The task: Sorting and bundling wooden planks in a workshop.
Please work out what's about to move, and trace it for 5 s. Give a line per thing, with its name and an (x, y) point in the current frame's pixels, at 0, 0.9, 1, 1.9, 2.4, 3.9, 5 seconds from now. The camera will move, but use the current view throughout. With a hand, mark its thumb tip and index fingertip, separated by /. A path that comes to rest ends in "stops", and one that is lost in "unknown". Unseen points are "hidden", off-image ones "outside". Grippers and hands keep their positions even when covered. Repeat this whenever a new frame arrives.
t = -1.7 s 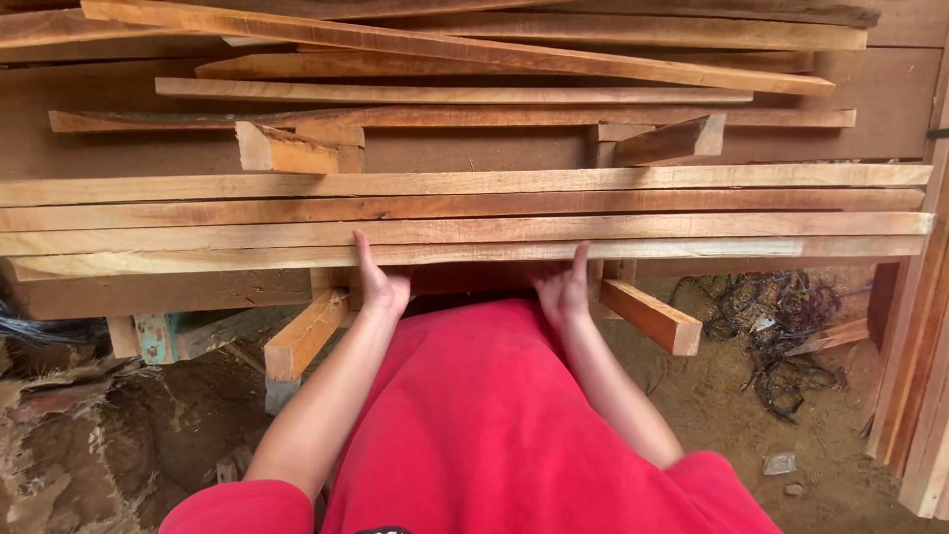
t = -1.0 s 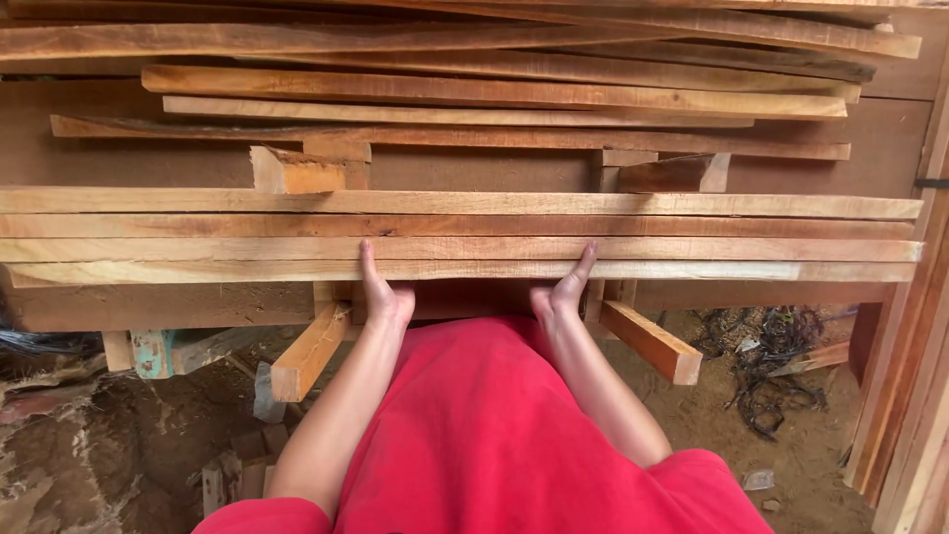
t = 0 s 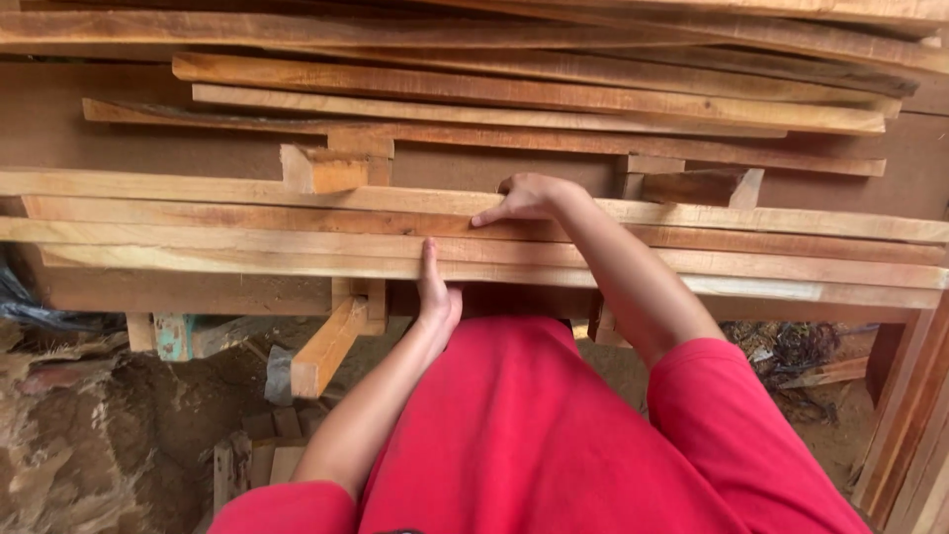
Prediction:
bundle of four wooden planks: (477, 237) (498, 227) (499, 226) (502, 215) (501, 216) (448, 237) (448, 237)
left hand: (426, 240)/(425, 242) (495, 228)/(464, 183) (499, 226)/(463, 179) (485, 269)/(485, 187) (481, 266)/(483, 184) (87, 297)/(70, 280) (50, 299)/(52, 301)
right hand: (474, 228)/(502, 205) (548, 227)/(588, 185) (547, 222)/(591, 180) (543, 275)/(553, 197) (537, 274)/(552, 195) (32, 267)/(17, 237) (18, 326)/(28, 307)

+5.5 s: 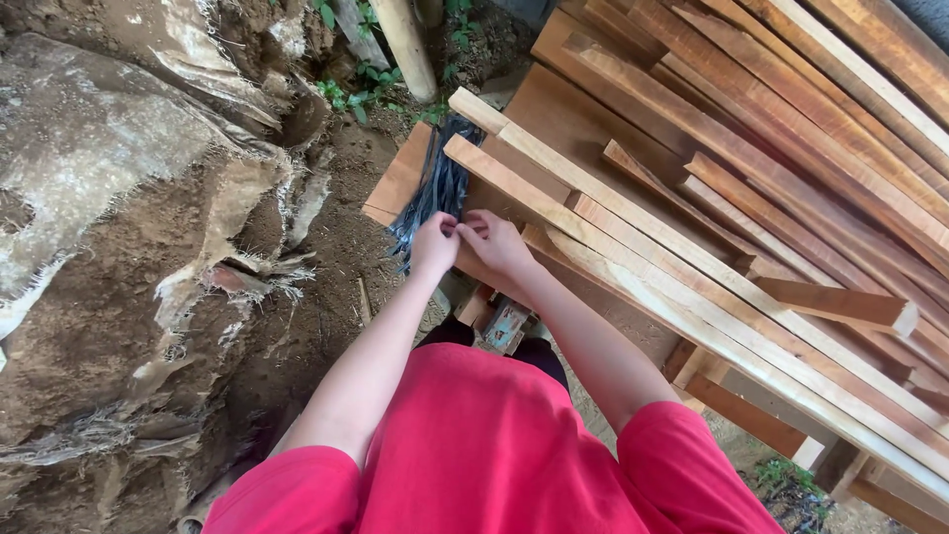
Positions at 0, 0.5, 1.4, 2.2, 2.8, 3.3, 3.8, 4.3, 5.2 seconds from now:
black plastic tie strip: (452, 228) (551, 191) (680, 335) (724, 317) (739, 339) (691, 317) (672, 323) (672, 320) (645, 334)
left hand: (460, 230)/(456, 227) (534, 235)/(535, 229) (630, 305)/(628, 302) (687, 291)/(680, 285) (691, 292)/(686, 290) (564, 323)/(583, 320) (583, 315)/(602, 313) (592, 317)/(607, 315) (584, 338)/(588, 349)
right hand: (462, 229)/(466, 216) (559, 202)/(557, 216) (713, 306)/(699, 315) (748, 287)/(736, 283) (756, 257)/(739, 252) (670, 252)/(661, 269) (670, 250)/(661, 271) (680, 258)/(673, 264) (735, 309)/(715, 314)

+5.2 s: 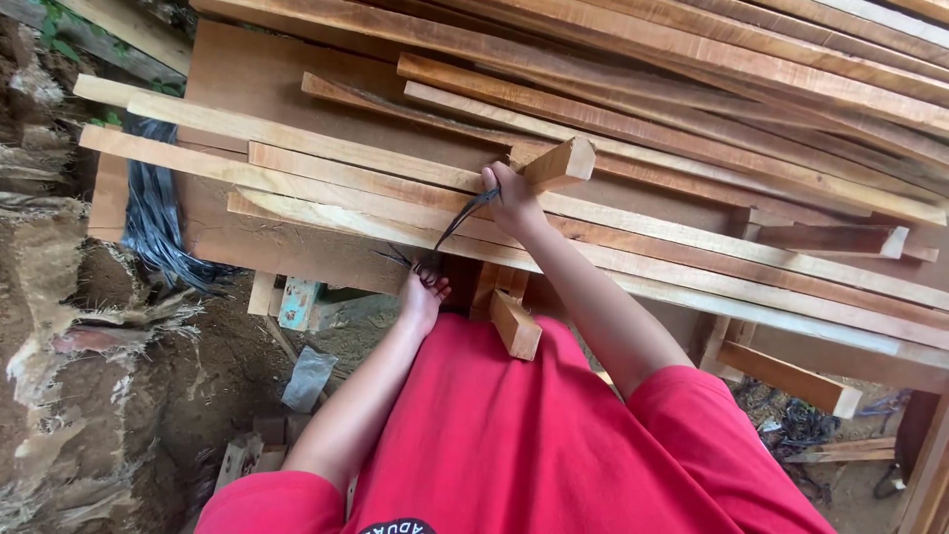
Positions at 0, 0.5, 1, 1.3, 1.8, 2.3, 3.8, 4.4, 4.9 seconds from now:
black plastic tie strip: (449, 231) (447, 230) (486, 157) (452, 178) (436, 178) (475, 150) (463, 201) (461, 210) (461, 210)
left hand: (418, 259)/(427, 268) (401, 265)/(410, 276) (425, 233)/(439, 254) (471, 194)/(461, 173) (450, 173)/(459, 177) (437, 225)/(436, 261) (501, 128)/(472, 161) (468, 199)/(456, 190) (469, 190)/(467, 192)
right hand: (483, 172)/(481, 185) (486, 173)/(481, 187) (479, 137)/(475, 172) (442, 144)/(428, 151) (478, 178)/(452, 126) (472, 155)/(469, 171) (466, 180)/(471, 195) (468, 172)/(469, 185) (465, 173)/(476, 168)

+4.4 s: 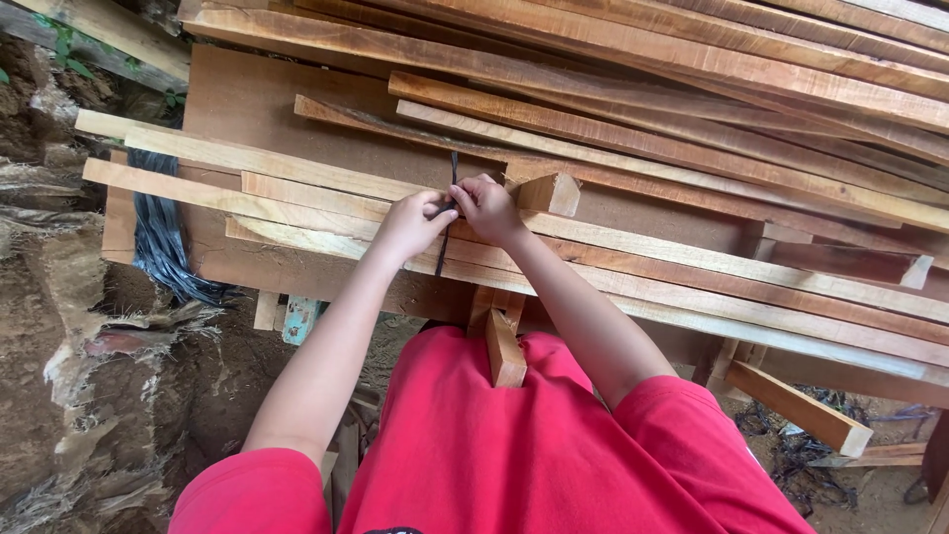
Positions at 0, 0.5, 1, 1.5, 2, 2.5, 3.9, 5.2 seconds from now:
black plastic tie strip: (446, 227) (447, 227) (443, 228) (444, 231) (442, 229) (442, 226) (441, 233) (435, 210)
left hand: (452, 216)/(442, 205) (454, 206)/(453, 208) (447, 209)/(447, 210) (450, 211)/(448, 209) (449, 205)/(447, 205) (449, 203)/(448, 204) (452, 194)/(448, 206) (447, 204)/(442, 205)
right hand: (451, 189)/(453, 201) (449, 189)/(460, 183) (454, 205)/(450, 202) (446, 230)/(459, 215) (457, 209)/(456, 203) (453, 216)/(457, 203) (456, 162)/(458, 173) (449, 191)/(457, 183)

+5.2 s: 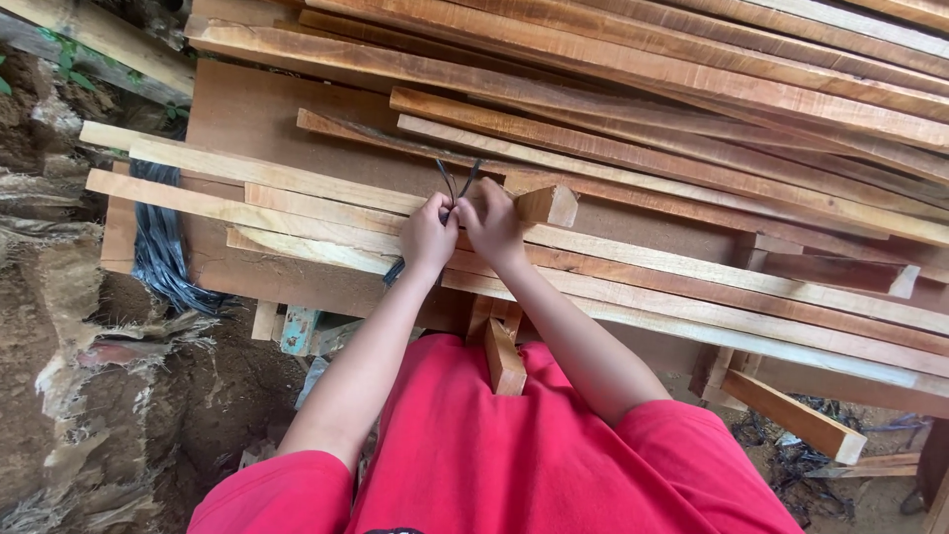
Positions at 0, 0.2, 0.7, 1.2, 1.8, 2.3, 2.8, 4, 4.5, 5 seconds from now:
black plastic tie strip: (446, 218) (448, 219) (457, 224) (458, 234) (462, 231) (463, 224) (476, 184) (461, 243) stops
left hand: (458, 212)/(452, 213) (456, 213)/(453, 214) (457, 228)/(454, 236) (470, 176)/(469, 189) (458, 232)/(456, 253) (473, 192)/(476, 203) (471, 201)/(468, 200) (454, 227)/(462, 242) (469, 221)/(457, 230) (467, 225)/(463, 238)
right hand: (460, 199)/(467, 191) (451, 203)/(455, 203) (459, 193)/(464, 206) (467, 189)/(467, 193) (469, 192)/(470, 197) (471, 188)/(471, 196) (473, 183)/(470, 203) (467, 191)/(466, 204) stops

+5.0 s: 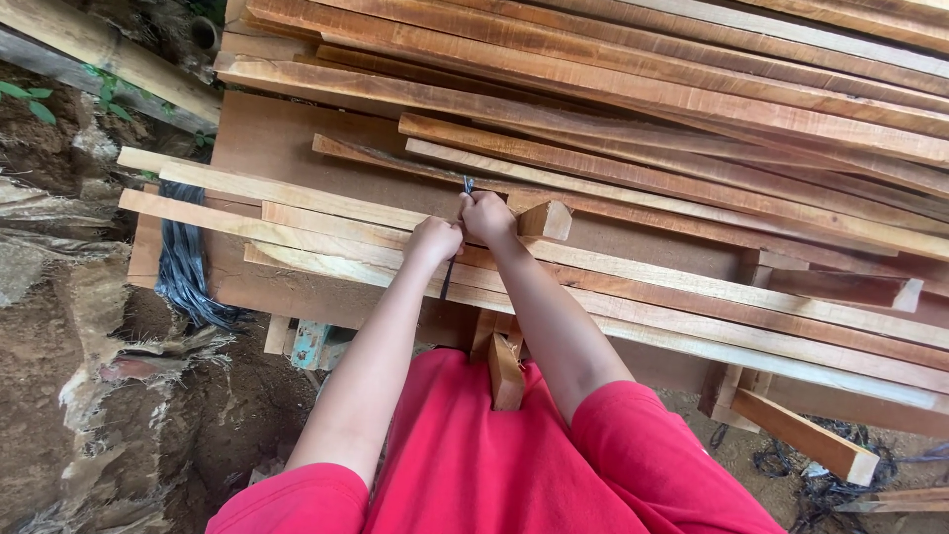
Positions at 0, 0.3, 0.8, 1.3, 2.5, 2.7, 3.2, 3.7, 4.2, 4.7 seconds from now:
black plastic tie strip: (452, 257) (453, 256) (455, 253) (452, 256) (452, 258) (453, 254) (456, 251) (456, 242) (455, 245) (458, 237)
left hand: (460, 235)/(457, 248) (456, 236)/(454, 246) (458, 233)/(457, 244) (460, 229)/(460, 238) (462, 231)/(457, 243) (463, 229)/(455, 240) (455, 227)/(458, 241) (453, 216)/(458, 221) (459, 228)/(448, 235) (431, 224)/(440, 249)
right hand: (461, 199)/(461, 211) (474, 206)/(463, 218) (464, 219)/(463, 222) (463, 207)/(460, 217) stops

